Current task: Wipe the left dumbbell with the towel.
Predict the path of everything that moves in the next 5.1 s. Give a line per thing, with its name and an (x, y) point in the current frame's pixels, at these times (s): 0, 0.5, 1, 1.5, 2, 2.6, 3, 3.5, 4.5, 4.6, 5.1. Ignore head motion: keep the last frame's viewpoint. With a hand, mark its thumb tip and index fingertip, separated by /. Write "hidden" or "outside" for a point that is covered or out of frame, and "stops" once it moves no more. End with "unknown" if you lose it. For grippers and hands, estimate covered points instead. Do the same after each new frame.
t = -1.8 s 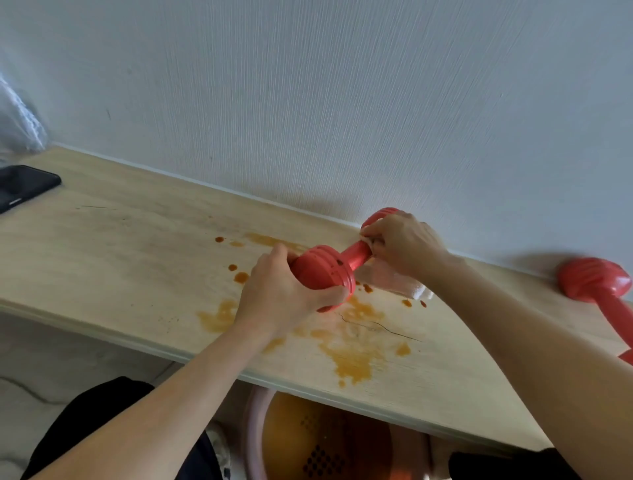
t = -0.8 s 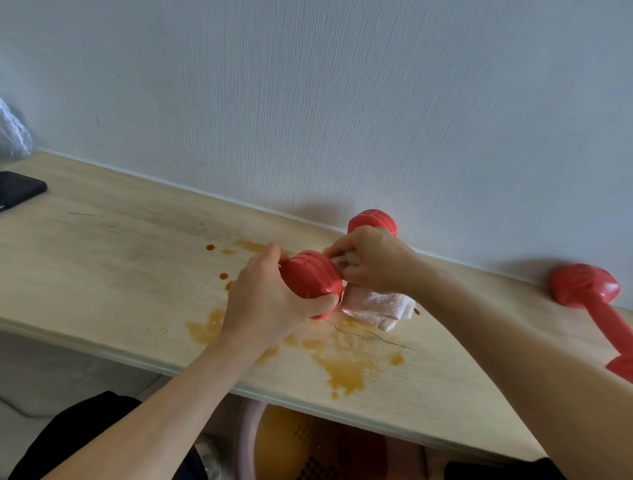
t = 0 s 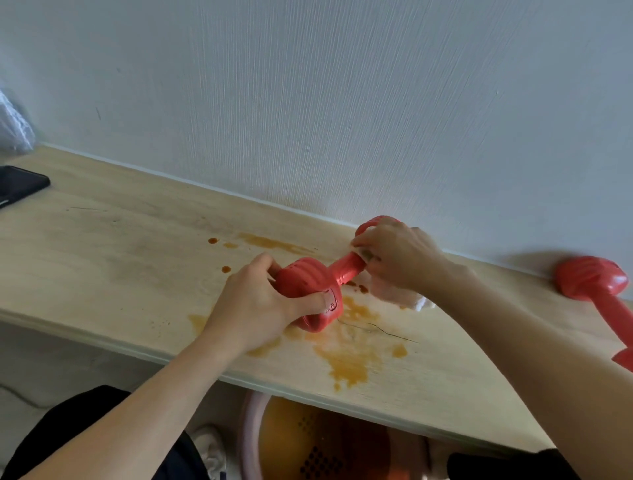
red dumbbell: (345, 268) (336, 262) (332, 259) (332, 262) (334, 260) (332, 259) (325, 256) (326, 257) (323, 259) (324, 263) (324, 264)
stained white towel: (395, 290) (378, 292) (378, 288) (380, 296) (381, 292) (370, 294) (371, 291) (373, 284) (352, 321) stops
left hand: (331, 300)/(292, 281) (334, 312)/(290, 255) (327, 295)/(284, 266) (330, 299)/(285, 270) (330, 297)/(281, 265) (327, 309)/(285, 254) (322, 295)/(276, 255) (320, 297)/(276, 254) (319, 300)/(280, 263) (319, 308)/(283, 268) (317, 303)/(281, 276)
right hand: (361, 244)/(348, 247) (349, 265)/(331, 252) (353, 250)/(343, 256) (354, 257)/(346, 261) (352, 242)/(347, 251) (356, 259)/(344, 239) (358, 256)/(335, 227) (356, 256)/(335, 239) (318, 281)/(294, 275) (328, 279)/(304, 274) (327, 281)/(303, 277)

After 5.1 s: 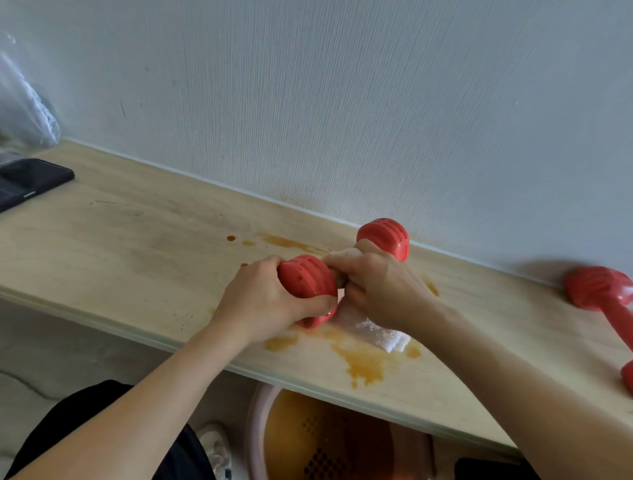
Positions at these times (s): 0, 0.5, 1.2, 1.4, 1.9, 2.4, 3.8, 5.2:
red dumbbell: (344, 265) (339, 265) (339, 260) (334, 261) (342, 272) (344, 272) (360, 277) (361, 249)
stained white towel: (372, 326) (381, 309) (382, 298) (378, 302) (383, 314) (384, 320) (444, 325) (449, 255)
left hand: (338, 302)/(302, 275) (335, 291)/(303, 272) (328, 323)/(291, 251) (324, 307)/(289, 252) (331, 313)/(291, 266) (336, 314)/(292, 265) (378, 253)/(349, 223) (389, 208)/(388, 216)
right hand: (346, 282)/(323, 277) (363, 264)/(350, 265) (363, 248)/(354, 257) (351, 258)/(338, 270) (368, 271)/(357, 271) (367, 273)/(354, 273) (433, 266)/(421, 247) (451, 220)/(471, 200)

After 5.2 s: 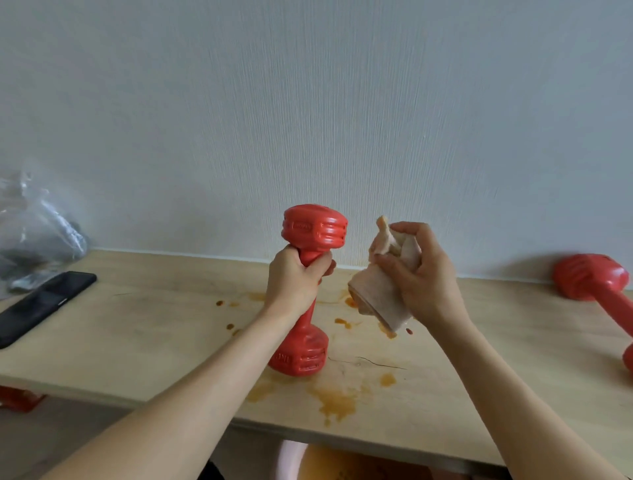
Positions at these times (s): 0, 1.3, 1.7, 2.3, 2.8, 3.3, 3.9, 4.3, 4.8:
red dumbbell: (307, 294) (313, 289) (318, 291) (320, 291) (324, 290) (325, 289) (337, 287) stops
stained white towel: (385, 282) (324, 218) (357, 253) (350, 261) (364, 272) (357, 278) (376, 279) (377, 284) (376, 287)
left hand: (330, 252)/(333, 259) (326, 249)/(319, 252) (334, 251)/(321, 253) (335, 250)/(323, 253) (341, 252)/(327, 253) (338, 253)/(326, 253) (351, 253)/(337, 249) (351, 253)/(338, 251) (346, 251)/(333, 251)
right hand: (379, 252)/(389, 231) (323, 238)/(303, 212) (371, 245)/(339, 220) (354, 239)/(327, 214) (365, 245)/(351, 210) (358, 230)/(350, 220) (387, 249)/(380, 235) (385, 256)/(383, 240) (382, 253)/(374, 243)

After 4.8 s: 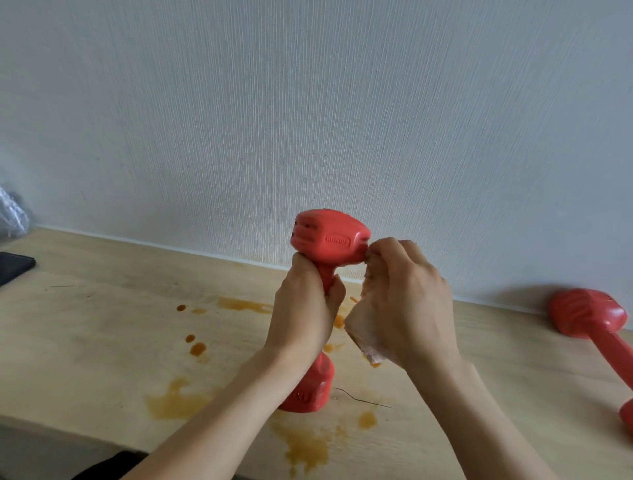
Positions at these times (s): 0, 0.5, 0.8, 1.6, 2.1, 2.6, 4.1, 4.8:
stained white towel: (366, 316) (370, 319) (352, 304) (361, 315) (369, 314) (370, 309) (385, 328) (376, 324)
left hand: (334, 267)/(319, 265) (339, 272)/(325, 267) (331, 271)/(322, 271) (336, 277)/(327, 275) (347, 283)/(333, 293) (347, 284)/(333, 289) (331, 280)/(321, 294) (332, 277)/(326, 291)
right hand: (378, 276)/(368, 263) (378, 253)/(375, 262) (356, 243)/(360, 242) (373, 239)/(377, 253) (385, 241)/(387, 251) (384, 244)/(385, 246) (381, 252)/(382, 270) (374, 255)/(381, 251)

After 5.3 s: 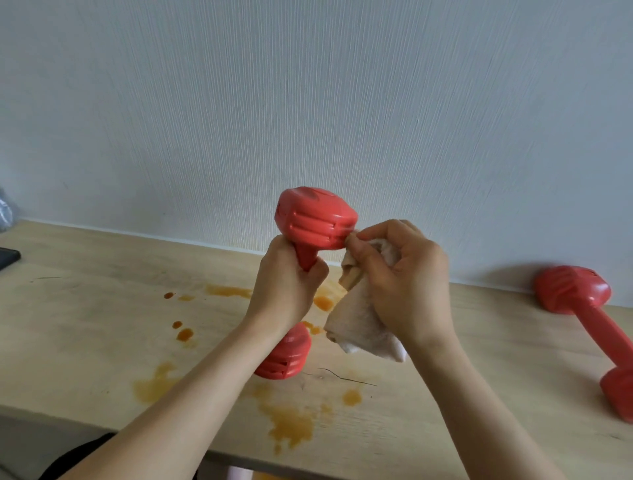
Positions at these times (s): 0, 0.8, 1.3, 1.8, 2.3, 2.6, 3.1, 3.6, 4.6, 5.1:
red dumbbell: (298, 287) (298, 289) (299, 289) (307, 300) (295, 286) (300, 285) stops
stained white towel: (360, 309) (363, 292) (349, 291) (374, 289) (345, 290) (330, 276) (336, 272) (336, 270) (361, 302) (363, 301)
left hand: (314, 261)/(302, 276) (325, 264)/(313, 275) (334, 254)/(317, 269) (350, 286)/(333, 288) (327, 251)/(312, 262) (331, 245)/(319, 259) (329, 250)/(315, 260) (327, 252)/(315, 262) (330, 252)/(317, 266) (328, 256)/(317, 270)
right hand: (350, 236)/(352, 246) (365, 222)/(364, 226) (350, 229)/(351, 229) (387, 217)/(379, 220) (347, 234)/(351, 231) (339, 234)/(337, 229) (341, 232)/(343, 227) (336, 235)/(337, 225) (362, 227)/(357, 237) (365, 227)/(363, 238)

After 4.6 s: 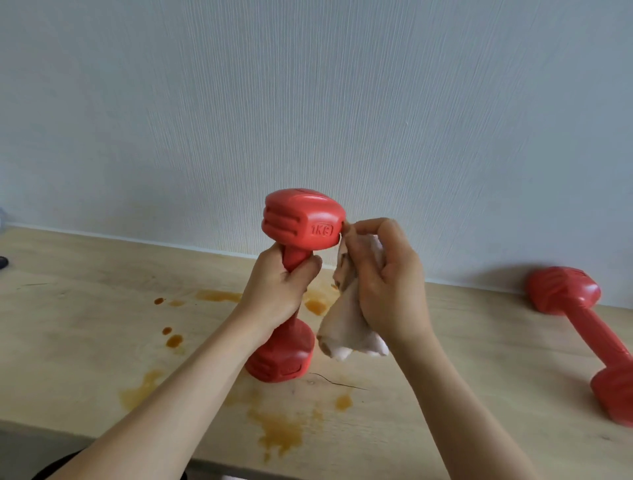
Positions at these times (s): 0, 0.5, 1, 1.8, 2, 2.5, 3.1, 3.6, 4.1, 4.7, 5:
red dumbbell: (291, 287) (291, 289) (290, 293) (296, 300) (299, 302) (299, 301) (306, 304) (306, 300) (278, 288) (286, 296) (284, 293)
stained white towel: (350, 307) (351, 306) (352, 306) (362, 305) (362, 300) (341, 283) (355, 285) (388, 290) (332, 297) (339, 297) (335, 302)
left hand: (319, 256)/(307, 270) (318, 261)/(307, 274) (323, 266)/(315, 282) (334, 279)/(319, 291) (337, 283)/(325, 291) (332, 261)/(313, 285) (340, 270)/(328, 293) (351, 273)/(339, 272) (307, 246)/(307, 264) (319, 258)/(311, 274) (319, 251)/(316, 269)
right hand: (350, 231)/(346, 241) (353, 231)/(351, 242) (353, 233)/(354, 241) (364, 233)/(362, 236) (364, 228)/(364, 231) (354, 211)/(338, 195) (369, 216)/(349, 209) (389, 219)/(373, 223) (322, 238)/(317, 230) (340, 224)/(344, 229) (335, 235)/(333, 237)

